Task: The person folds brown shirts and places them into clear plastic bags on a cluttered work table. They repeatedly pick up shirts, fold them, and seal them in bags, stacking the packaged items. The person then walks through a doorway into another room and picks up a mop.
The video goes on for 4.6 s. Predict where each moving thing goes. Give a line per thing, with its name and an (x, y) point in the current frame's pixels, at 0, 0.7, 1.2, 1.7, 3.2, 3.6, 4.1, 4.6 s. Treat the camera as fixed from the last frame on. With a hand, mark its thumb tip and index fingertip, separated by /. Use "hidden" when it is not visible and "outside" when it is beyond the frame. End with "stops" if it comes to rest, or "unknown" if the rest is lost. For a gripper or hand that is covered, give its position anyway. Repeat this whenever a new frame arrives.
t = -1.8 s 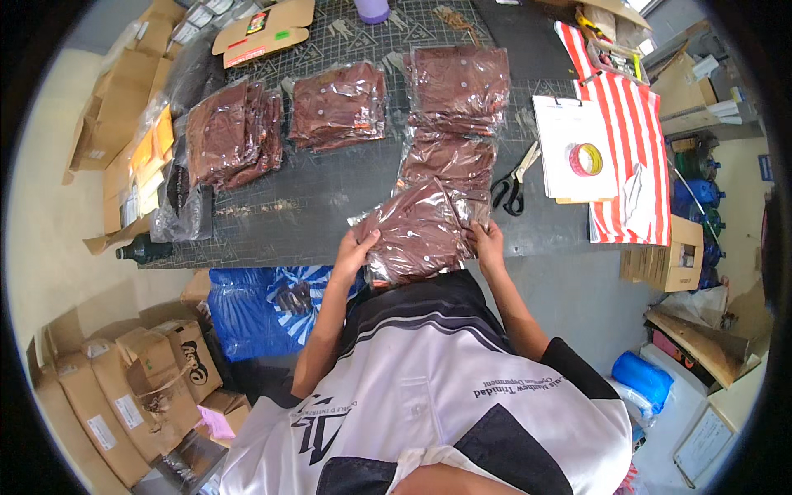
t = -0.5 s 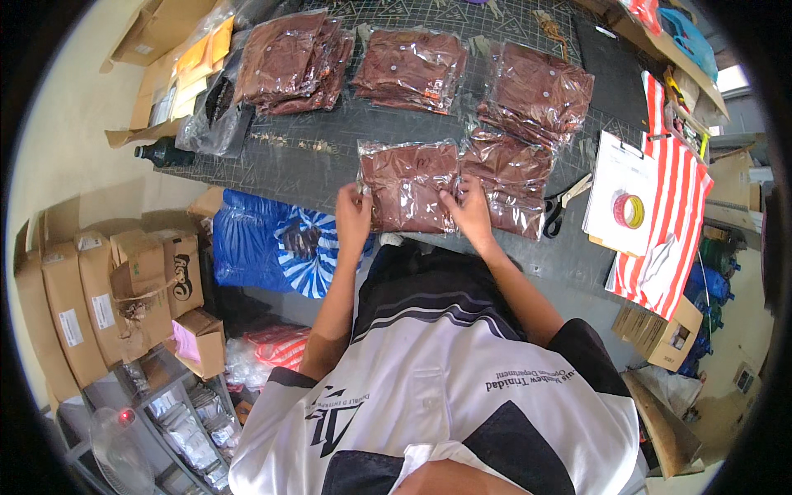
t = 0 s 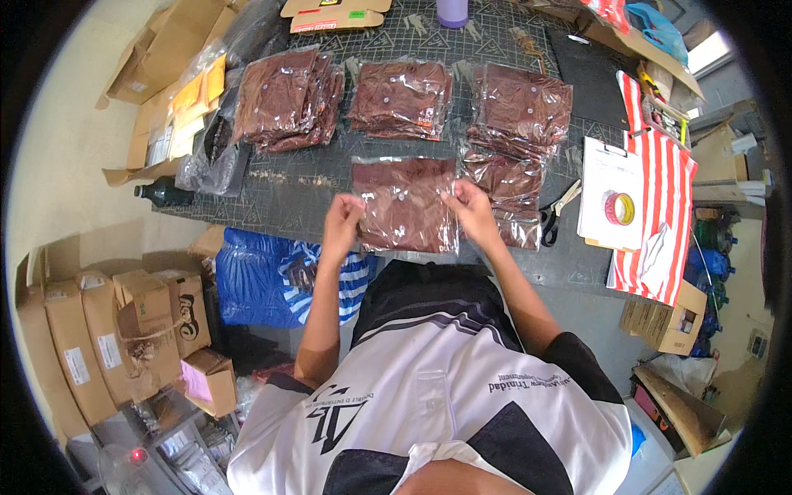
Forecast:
brown shirt in clear bag: (405, 204) (405, 90) (401, 92) (401, 92) hidden hidden hidden hidden
brown shirt in clear bag: hidden (406, 188) (405, 191) (386, 186) (398, 86) stops
brown shirt in clear bag: (505, 192) (505, 192) (505, 192) (505, 192) (492, 200) (497, 203) (445, 215) (443, 211)
left hand: (361, 205)/(359, 204) (372, 93)/(367, 81) (375, 191)/(369, 176) (345, 235)/(353, 229) (369, 137)/(367, 134) (469, 203)/(463, 191) (384, 198)/(395, 184) (438, 224)/(443, 197)
right hand: (443, 196)/(450, 195) (436, 91)/(449, 83) (432, 181)/(444, 165) (439, 214)/(438, 204) (521, 178)/(527, 185) (525, 208)/(539, 207) (501, 248)/(500, 239) (439, 223)/(448, 196)

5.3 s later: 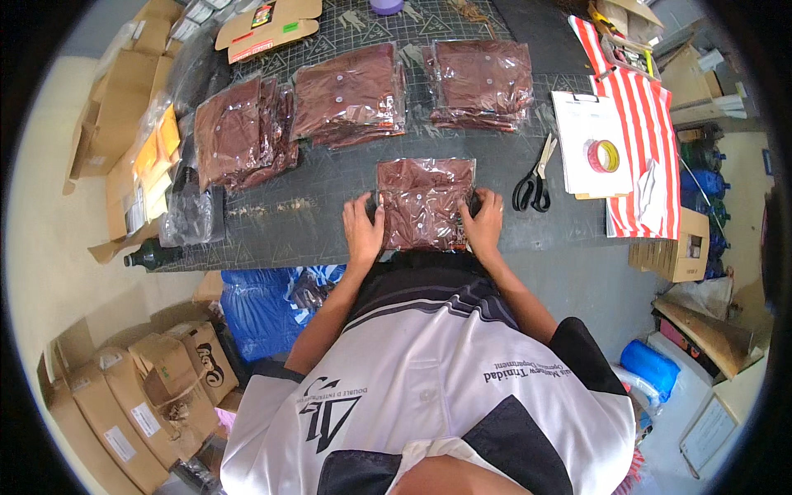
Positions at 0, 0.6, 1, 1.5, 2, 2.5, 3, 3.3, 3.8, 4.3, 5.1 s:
brown shirt in clear bag: (424, 204) (363, 122) (347, 88) stops
brown shirt in clear bag: hidden hidden hidden hidden hidden hidden hidden hidden hidden (266, 364) (392, 250)
brown shirt in clear bag: hidden hidden hidden hidden hidden hidden hidden hidden hidden (271, 312) (509, 184)
left hand: (383, 211)/(373, 195) (289, 135)/(288, 129) (319, 100)/(300, 90) (362, 276)/(373, 267) (324, 296)/(309, 294) (330, 284)/(325, 275) (349, 277)/(341, 275) (351, 282)/(344, 279) (324, 305)/(319, 305) (262, 346)/(255, 346) (387, 196)/(381, 197)
right hand: (463, 205)/(477, 190) (413, 101)/(423, 72) (369, 84)/(382, 61) (390, 130)/(395, 119) (341, 223)/(342, 217) (355, 221)/(354, 215) (360, 227)/(360, 221) (354, 229)/(354, 223) (343, 226)/(346, 222) (335, 226)/(338, 219) (550, 172)/(563, 177)

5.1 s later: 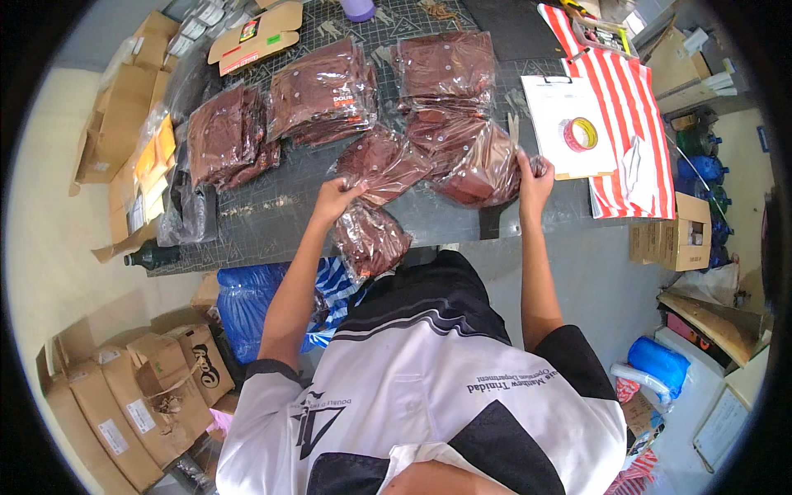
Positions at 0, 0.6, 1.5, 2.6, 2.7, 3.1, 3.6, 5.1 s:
brown shirt in clear bag: (370, 241) (264, 233) (289, 221) (261, 215) (267, 226) (284, 223) (279, 221) (250, 121)
brown shirt in clear bag: (384, 165) (333, 178) (364, 212) (373, 198) (369, 198) (361, 196) (357, 195) (374, 205)
brown shirt in clear bag: (480, 167) (497, 139) stops
left hand: (362, 188)/(358, 190) (257, 198)/(256, 190) (307, 215)/(295, 195) (281, 213)/(281, 192) (258, 217)/(254, 196) (251, 262)/(244, 253) (278, 217)/(266, 202) (235, 155)/(221, 125)
right hand: (522, 152)/(539, 158) (370, 195)/(363, 182) (359, 213)/(356, 180) (340, 215)/(346, 184) (339, 204)/(347, 176) (311, 201)/(323, 178) (293, 244)/(281, 216) (388, 213)/(391, 198)

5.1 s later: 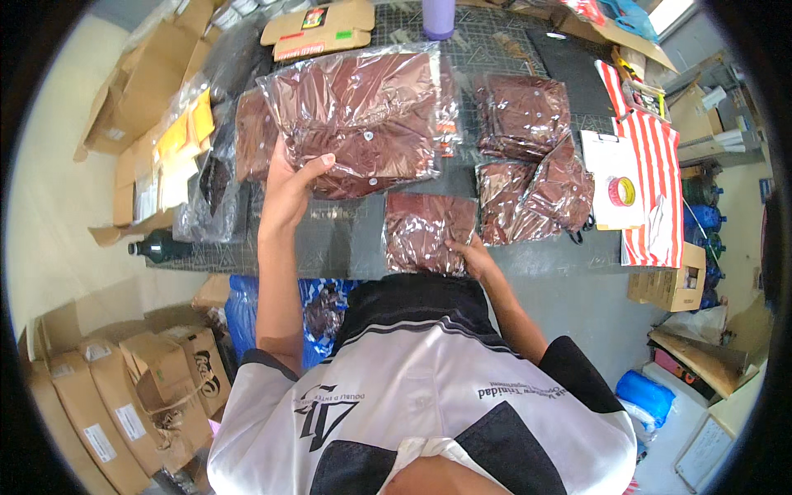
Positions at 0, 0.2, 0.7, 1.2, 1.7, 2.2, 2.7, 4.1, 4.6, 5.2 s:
brown shirt in clear bag: (353, 124) (368, 109) (389, 108) (277, 118) (257, 209) (271, 176) (367, 253) (520, 100) (528, 108) (528, 108)
brown shirt in clear bag: (429, 233) (424, 235) (428, 227) (459, 213) (457, 217) (458, 219) (455, 218) (521, 196) stops
brown shirt in clear bag: (557, 188) (557, 188) (557, 188) (557, 188) (557, 188) (557, 188) (557, 188) (557, 188) (561, 189) (573, 214)
left hand: (331, 159)/(309, 119) (342, 144)/(318, 101) (361, 139)/(338, 103) (269, 163)/(226, 144) (253, 237)/(220, 221) (261, 203)/(234, 190) (360, 231)/(362, 222) (506, 96)/(486, 87) (552, 93)/(545, 57) (516, 219)/(512, 214)
right hand: (446, 243)/(448, 227) (442, 248)/(442, 235) (450, 240)/(444, 226) (484, 223)/(475, 209) (490, 223)/(479, 219) (493, 225)/(482, 223) (486, 222)/(477, 219) (547, 103)/(553, 98) (587, 194)/(593, 210) (591, 227)/(587, 216)

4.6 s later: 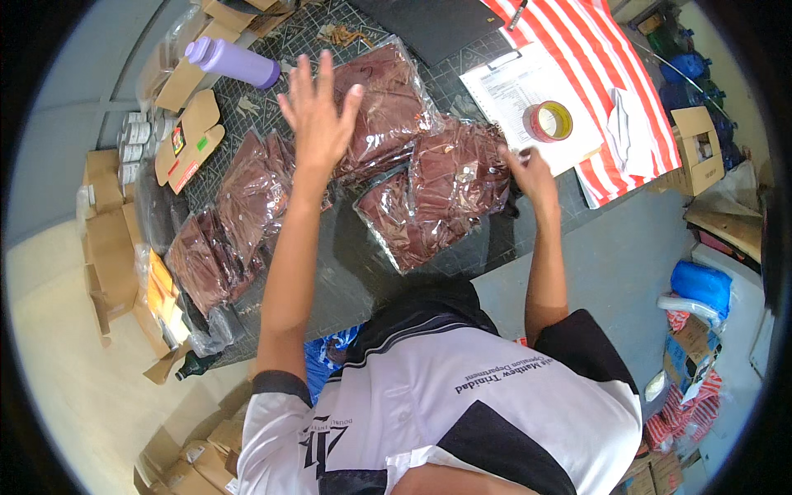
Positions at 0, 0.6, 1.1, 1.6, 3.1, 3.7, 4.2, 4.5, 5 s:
brown shirt in clear bag: (458, 170) (478, 199) (335, 276) (273, 305) (269, 312) (267, 319) stops
brown shirt in clear bag: hidden hidden hidden hidden hidden (330, 360) (368, 328) (339, 351) (316, 346)
left hand: (359, 88)/(325, 55) (404, 249)/(402, 242) (327, 301)/(309, 281) (260, 319)/(242, 317) (256, 330)/(235, 325) (315, 377)/(314, 373) (366, 317)/(371, 322) (347, 350)/(344, 350) (327, 386)/(320, 384)
right hand: (500, 151)/(525, 156) (515, 196)/(514, 175) (394, 268)/(390, 258) (451, 196)/(472, 188) (296, 323)/(287, 289) (310, 303)/(308, 299) (312, 295)/(313, 291) (311, 295)/(313, 291) (303, 321)/(303, 311)

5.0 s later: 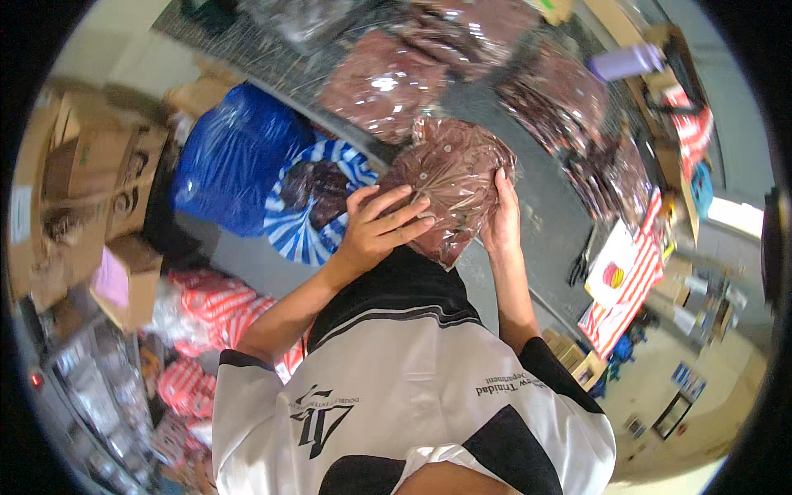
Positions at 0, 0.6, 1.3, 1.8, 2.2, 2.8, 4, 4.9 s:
brown shirt in clear bag: (448, 186) (488, 186) (448, 181) (409, 102) (386, 80) (390, 94) stops
brown shirt in clear bag: hidden hidden hidden hidden hidden (324, 191) (328, 207) (312, 201)
left hand: (407, 228)/(428, 221) (488, 158)/(503, 145) (429, 208)/(422, 207) (345, 101)/(339, 92) (359, 83)/(335, 60) (317, 180)/(317, 177) (352, 224)/(334, 208) (314, 228)/(305, 217)
right hand: (502, 171)/(487, 158) (509, 184)/(526, 167) (474, 190)/(489, 174) (430, 138)/(430, 118) (409, 96)/(426, 92) (458, 134)/(461, 136) (472, 149)/(477, 150) (455, 138)/(460, 141)

